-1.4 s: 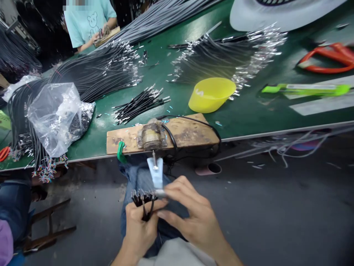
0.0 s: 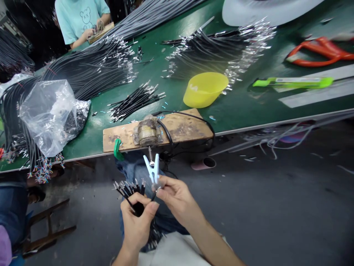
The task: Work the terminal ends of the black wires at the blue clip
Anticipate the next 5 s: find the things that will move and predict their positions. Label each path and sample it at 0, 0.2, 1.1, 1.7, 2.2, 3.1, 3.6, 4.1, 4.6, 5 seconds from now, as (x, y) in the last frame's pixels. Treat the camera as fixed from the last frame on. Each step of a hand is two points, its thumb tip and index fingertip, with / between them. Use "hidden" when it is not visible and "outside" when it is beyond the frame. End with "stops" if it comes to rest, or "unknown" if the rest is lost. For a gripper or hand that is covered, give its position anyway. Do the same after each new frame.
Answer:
bundle of short black wires: (138, 208) (136, 209) (132, 205) (131, 194) (140, 201) (142, 203) (142, 202) (141, 205) (131, 201) (131, 190)
left hand: (154, 200)/(152, 211) (157, 202)/(155, 214) (155, 201)/(155, 203) (153, 189)/(152, 193) (152, 197)/(155, 184) (154, 194)/(152, 199) (150, 193)/(156, 207) (157, 200)/(156, 205) (154, 199)/(154, 200) (154, 189)/(156, 189)
right hand: (154, 189)/(153, 190) (152, 188)/(150, 191) (157, 169)/(155, 179) (162, 149)/(146, 163) (147, 202)/(148, 205) (151, 187)/(152, 191) (154, 184)/(154, 185) (158, 190)/(155, 198) (155, 163)/(153, 174) (153, 150)/(142, 166)

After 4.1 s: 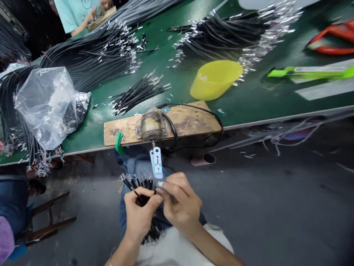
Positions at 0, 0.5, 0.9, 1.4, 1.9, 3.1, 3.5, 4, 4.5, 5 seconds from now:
bundle of short black wires: (142, 199) (132, 195) (133, 184) (136, 194) (141, 202) (140, 203) (141, 202) (132, 202) (134, 201) (138, 200)
left hand: (159, 194)/(157, 200) (156, 194)/(156, 195) (156, 184)/(159, 184) (154, 189)/(156, 185) (155, 194)/(158, 191) (151, 190)/(154, 200) (152, 193)/(155, 206) (152, 195)/(154, 198) (148, 191)/(152, 191) (151, 192)/(154, 200)
right hand: (160, 184)/(158, 193) (160, 157)/(156, 169) (158, 143)/(145, 160) (168, 174)/(170, 181) (158, 183)/(157, 192) (158, 181)/(155, 188) (154, 185)/(155, 178) (155, 184)/(157, 175) (158, 184)/(153, 179) (153, 184)/(146, 182)

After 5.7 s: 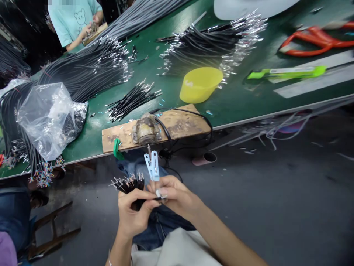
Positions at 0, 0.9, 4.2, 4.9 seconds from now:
bundle of short black wires: (133, 197) (128, 187) hidden hidden
bundle of short black wires: (131, 101) (131, 101) (127, 101) (91, 96)
left hand: (156, 199)/(159, 201) (150, 188)/(155, 188) (132, 113)/(123, 104) (95, 99)/(94, 100)
right hand: (159, 192)/(160, 202) (155, 150)/(142, 158) (192, 48)/(226, 20) (180, 91)/(180, 95)

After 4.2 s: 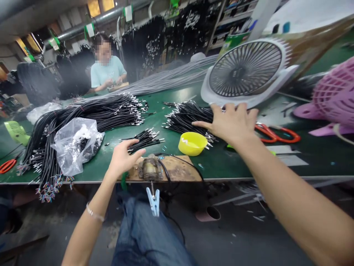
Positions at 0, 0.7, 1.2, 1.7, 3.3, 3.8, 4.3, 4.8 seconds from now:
bundle of short black wires: (142, 140) (115, 130) (119, 171) (126, 233) (141, 229) (139, 227) (137, 224) (144, 237)
left hand: (146, 152)/(140, 143) (120, 134)/(119, 134) unknown
right hand: (192, 121)/(213, 111) (182, 145)/(183, 147) (173, 143)/(176, 150) (168, 226)/(168, 229) (164, 224)/(161, 231) (159, 184)/(150, 194) (170, 192)/(164, 210) (157, 218)/(159, 226)

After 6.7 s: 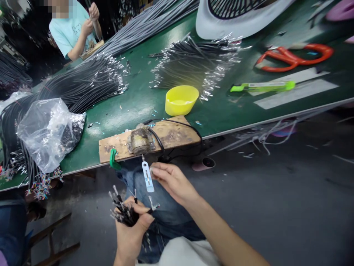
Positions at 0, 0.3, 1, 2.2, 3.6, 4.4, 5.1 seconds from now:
bundle of short black wires: (128, 216) (125, 208) (131, 213) (127, 204) (137, 215) (134, 215) (126, 222)
left hand: (149, 210)/(148, 214) (146, 200)/(148, 205) (146, 207)/(152, 218) (148, 194)/(149, 198) (142, 203)/(146, 208) (142, 202)/(147, 212) (148, 213)/(147, 215)
right hand: (150, 171)/(149, 179) (142, 160)/(139, 177) (158, 191)/(153, 190) (151, 158)/(138, 170) (142, 194)/(140, 203) (149, 206)/(148, 202) (149, 161)/(143, 175)

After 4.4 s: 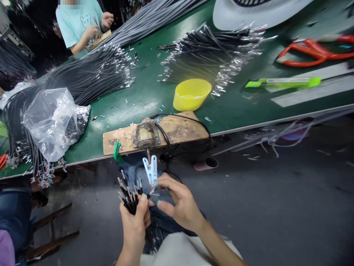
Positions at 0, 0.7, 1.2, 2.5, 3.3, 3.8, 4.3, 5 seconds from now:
bundle of short black wires: (135, 206) (128, 211) (130, 202) (139, 208) (138, 210) (132, 206) stops
left hand: (144, 194)/(148, 204) (150, 204)/(149, 206) (151, 194)/(151, 198) (153, 201)/(146, 203) (148, 200)/(148, 208) (144, 194)/(147, 205) unknown
right hand: (152, 198)/(151, 194) (155, 153)/(148, 168) (163, 149)/(150, 162) (144, 189)/(147, 199) (147, 188)/(147, 195) (151, 194)/(153, 196) (152, 187)/(153, 193) (153, 198)/(154, 205)

